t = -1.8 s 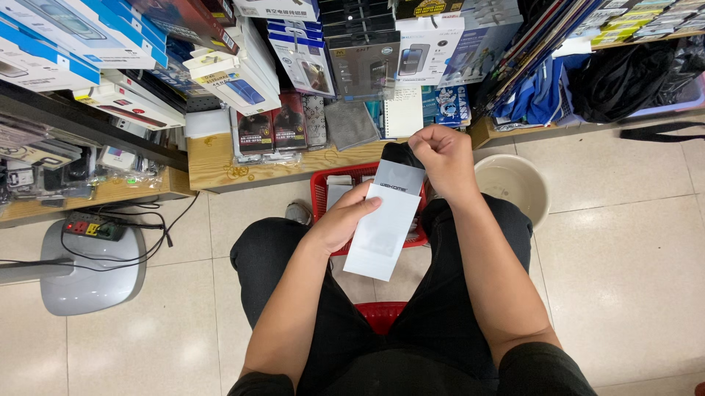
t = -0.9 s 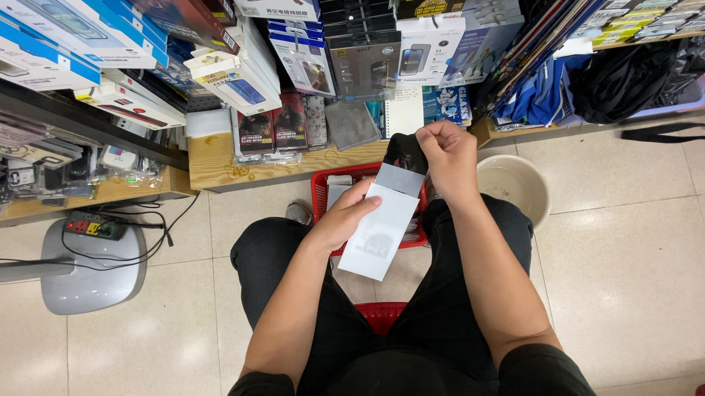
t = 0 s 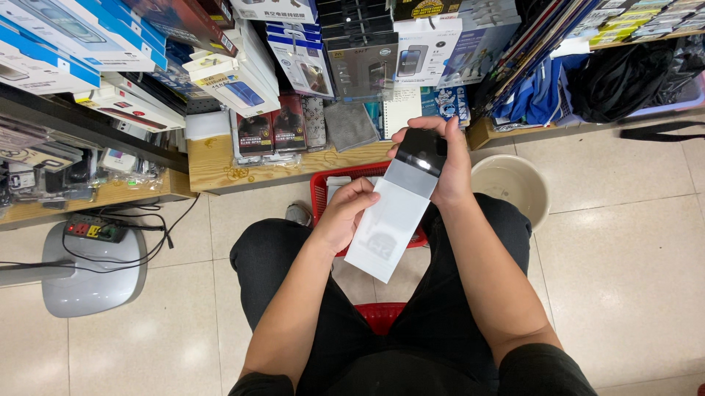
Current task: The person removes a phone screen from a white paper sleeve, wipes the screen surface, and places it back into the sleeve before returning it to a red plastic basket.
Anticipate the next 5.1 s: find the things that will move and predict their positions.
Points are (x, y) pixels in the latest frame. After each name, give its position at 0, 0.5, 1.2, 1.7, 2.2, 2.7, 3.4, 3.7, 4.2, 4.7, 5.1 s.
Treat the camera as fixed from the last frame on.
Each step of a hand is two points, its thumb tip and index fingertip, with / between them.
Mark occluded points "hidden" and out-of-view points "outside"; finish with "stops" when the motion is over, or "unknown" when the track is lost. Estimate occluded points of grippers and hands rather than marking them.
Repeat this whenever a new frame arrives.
black glass phone screen: (409, 175) (414, 174) (427, 164) (422, 170) (402, 185) (387, 201) (357, 184) (334, 186) (309, 267) (354, 368) (336, 377)
white paper sleeve: (388, 225) (390, 229) (386, 229) (368, 202) (369, 202) (376, 202) (345, 183) (321, 184) (295, 263) (340, 355) (323, 370)
left hand: (377, 195)/(377, 196) (381, 199)/(379, 200) (382, 196)/(380, 198) (354, 175)/(353, 177) (358, 184)/(371, 176) (365, 184)/(407, 188) (333, 184)/(372, 175) (305, 181)/(342, 165) (273, 267)/(322, 244) (333, 376)/(370, 342) (301, 377)/(360, 353)
right hand: (456, 120)/(409, 124) (464, 120)/(415, 123) (490, 111)/(438, 112) (480, 109)/(430, 113) (452, 121)/(403, 127) (429, 128)/(373, 141) (372, 197)/(351, 153) (347, 240)/(325, 199) (358, 347)/(340, 306) outside/(355, 342) outside

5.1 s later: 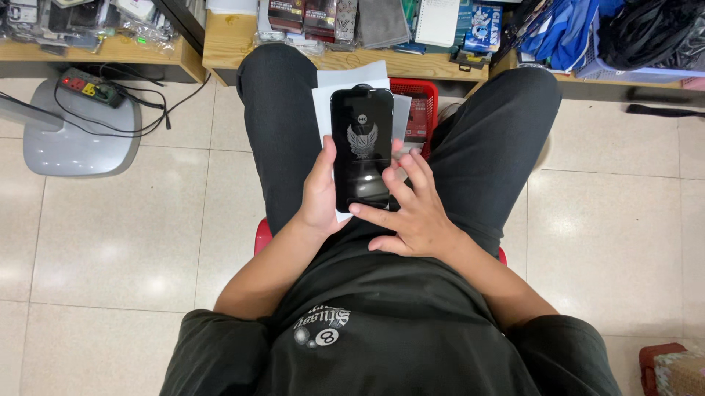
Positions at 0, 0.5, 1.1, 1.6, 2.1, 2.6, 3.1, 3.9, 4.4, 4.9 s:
black glass phone screen: (361, 150) (384, 176) (364, 160) (373, 170) (386, 193) (330, 185) (321, 184) (331, 180) (348, 183) (361, 188)
white paper sleeve: (350, 140) (373, 157) (353, 146) (361, 155) (375, 175) (316, 167) (305, 167) (317, 166) (337, 169) (351, 165)
left hand: (329, 137)/(388, 133) (358, 166)/(402, 154) (323, 140)/(396, 139) (333, 153)/(400, 144) (345, 177)/(420, 181) (277, 174)/(372, 162) (267, 181)/(368, 166) (284, 175)/(366, 162) (298, 168)/(376, 161) (330, 180)/(375, 158)
right hand: (365, 250)/(350, 212) (399, 197)/(393, 131) (366, 275)/(344, 236) (373, 264)/(346, 225) (452, 195)/(440, 106) (385, 258)/(381, 264) (377, 247)/(378, 249) (392, 166)/(386, 168) (353, 266)/(322, 221) (349, 243)/(332, 162)

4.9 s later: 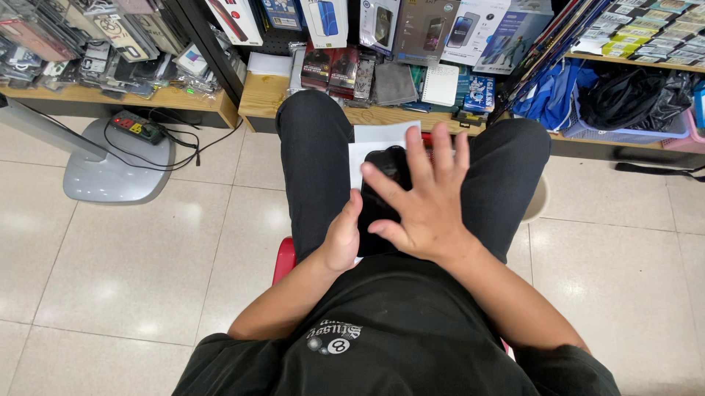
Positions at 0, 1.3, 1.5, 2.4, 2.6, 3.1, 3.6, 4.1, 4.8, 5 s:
black glass phone screen: (380, 201) (375, 183) (383, 191) (352, 168) (366, 180) (379, 182) (359, 177) (351, 172) (394, 215) (397, 211)
white paper sleeve: (372, 181) (364, 170) (374, 176) (342, 157) (356, 169) (368, 171) (349, 165) (341, 161) (390, 197) (393, 194)
left hand: (356, 191)/(392, 179) (349, 177)/(396, 176) (356, 168)/(405, 188) (316, 152)/(377, 150) (330, 166)/(388, 164) (345, 164)/(401, 154) (322, 161)/(380, 160) (315, 156)/(380, 155) (365, 193)/(421, 208) (367, 191)/(423, 204)
right hand: (372, 235)/(362, 169) (394, 223)/(394, 161) (377, 215)/(373, 150) (371, 271)/(357, 230) (390, 258)/(380, 216) (382, 251)/(373, 196) (393, 255)/(382, 211) (388, 263)/(381, 227) (432, 243)/(422, 183) (428, 227)/(428, 159)

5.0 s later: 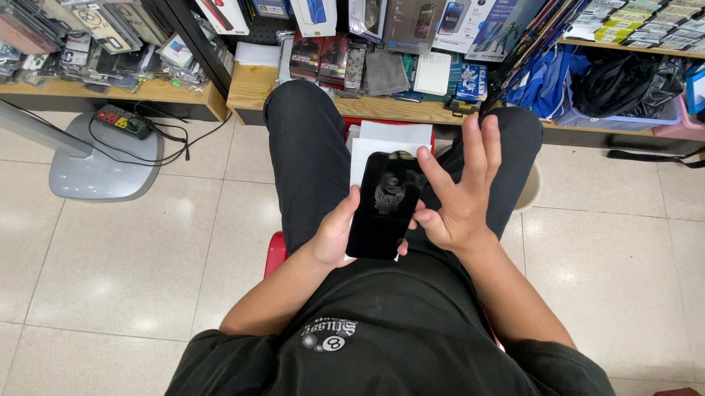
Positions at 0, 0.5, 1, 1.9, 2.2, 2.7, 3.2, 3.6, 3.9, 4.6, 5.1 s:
black glass phone screen: (386, 206) (384, 201) (381, 199) (367, 192) (355, 179) (338, 172) (350, 181) (367, 198) (364, 195) (335, 171) (340, 172)
white paper sleeve: (381, 188) (378, 184) (375, 183) (366, 178) (350, 166) (333, 161) (349, 164) (366, 182) (364, 180) (327, 156) (321, 158)
left hand: (354, 185)/(412, 198) (359, 198)/(399, 188) (351, 184)/(408, 196) (341, 155)/(388, 169) (326, 152)/(378, 152) (301, 145)/(363, 145) (320, 154)/(369, 161) (348, 164)/(384, 183) (347, 158)/(379, 165) (296, 146)/(362, 148) (302, 150)/(351, 144)
right hand: (416, 222)/(416, 151) (389, 213)/(385, 153) (412, 205)/(413, 149) (359, 258)/(346, 202) (351, 280)/(333, 232) (353, 279)/(337, 238) (398, 233)/(396, 176) (385, 210)/(393, 144) (381, 212)/(384, 160) (370, 261)/(366, 207) (353, 263)/(342, 223)

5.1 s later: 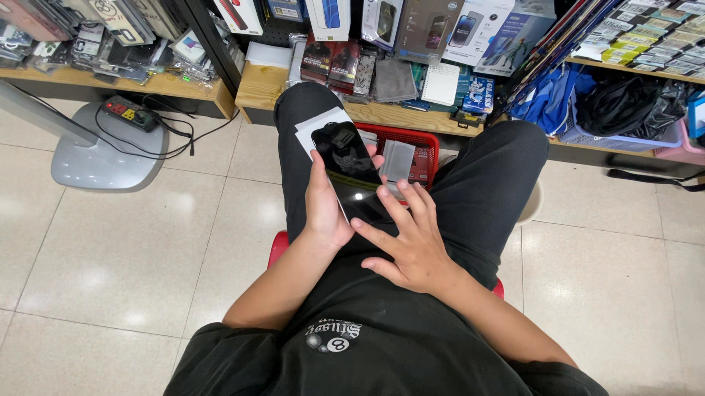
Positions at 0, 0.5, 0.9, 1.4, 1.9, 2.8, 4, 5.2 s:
black glass phone screen: (351, 174) (335, 171) (359, 179) (391, 183) (401, 188) (418, 189) (466, 196) (413, 203)
white paper sleeve: (333, 158) (324, 160) (330, 148) (374, 162) (384, 167) (409, 177) (364, 170) (316, 212)
left hand: (315, 150)/(363, 147) (299, 145)/(347, 141) (328, 156)/(366, 151) (385, 193)/(391, 160) (403, 213)/(399, 162) (413, 228)/(419, 179) (385, 212)/(379, 168) (371, 228)/(323, 161)
right hand: (361, 264)/(351, 223) (378, 244)/(381, 205) (368, 270)/(358, 233) (405, 251)/(387, 207) (413, 237)/(395, 192) (448, 176)/(429, 142) (532, 190)/(516, 138) (439, 235)/(506, 183)

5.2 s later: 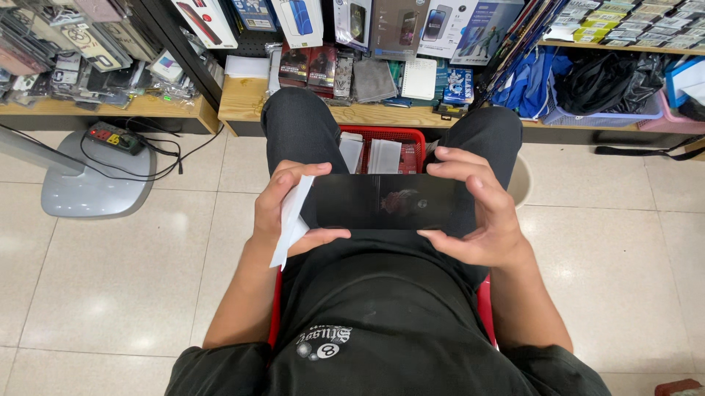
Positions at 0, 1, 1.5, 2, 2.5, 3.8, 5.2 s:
black glass phone screen: (386, 201) (383, 199) (379, 195) (383, 198) (411, 212) (407, 183) (397, 218)
white paper sleeve: (291, 220) (292, 223) (296, 218) (300, 218) (327, 195) (365, 196) (349, 195)
left hand: (350, 229)/(289, 169) (348, 226)/(282, 169) (351, 225)/(289, 170) (349, 222)/(293, 171) (369, 232)/(325, 159) (390, 247)/(363, 163) (342, 172)/(345, 169)
right hand: (417, 230)/(469, 174) (414, 221)/(467, 162) (414, 219)/(464, 148) (418, 220)/(475, 156) (432, 254)/(536, 170) (398, 205)/(441, 114) (387, 201)/(375, 173)

